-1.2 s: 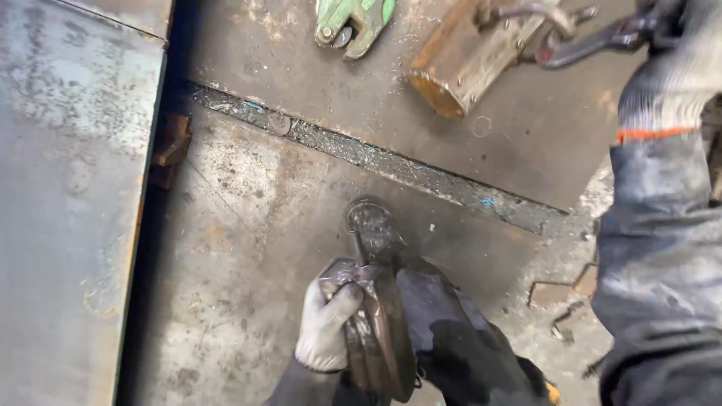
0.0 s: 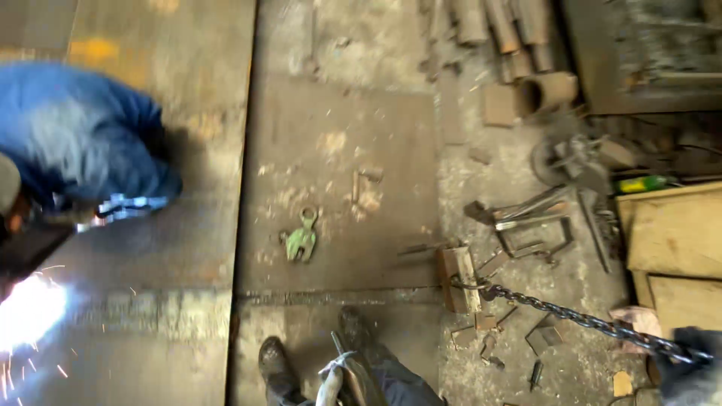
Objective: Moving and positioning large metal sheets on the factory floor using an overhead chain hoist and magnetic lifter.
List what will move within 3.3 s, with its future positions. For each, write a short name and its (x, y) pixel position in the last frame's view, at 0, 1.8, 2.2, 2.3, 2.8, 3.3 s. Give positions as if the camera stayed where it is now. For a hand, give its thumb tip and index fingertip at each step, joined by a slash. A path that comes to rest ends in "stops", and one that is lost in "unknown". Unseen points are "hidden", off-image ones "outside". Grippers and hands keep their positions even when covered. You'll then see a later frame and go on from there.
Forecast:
magnetic lifter with lever: hidden outside outside outside outside (610, 401)

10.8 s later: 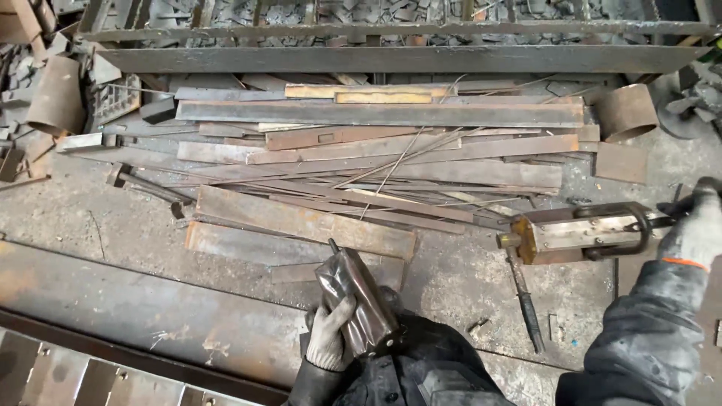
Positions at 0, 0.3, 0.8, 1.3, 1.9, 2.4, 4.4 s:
magnetic lifter with lever: (581, 233) (571, 225) (544, 206) (495, 198) (463, 197) (437, 217) (528, 131)
hoist chain with hook: (683, 206) (658, 191) (668, 161) (636, 136) (592, 111) (548, 127) hidden
plastic-wrapped hoist remote control: (357, 301) (372, 299) (374, 301) (377, 301) (389, 287) (354, 331) (392, 292)
left hand: (348, 301)/(351, 282) (366, 301)/(369, 281) (369, 305)/(372, 285) (371, 306)/(370, 282) (390, 299)/(376, 258) (351, 325)/(350, 307) (390, 281)/(394, 273)
right hand: outside/(715, 186) (670, 178)/(667, 178) (632, 160)/(663, 149) (565, 149)/(587, 141) (516, 138)/(538, 131) (473, 163)/(477, 152) (620, 103)/(630, 81)

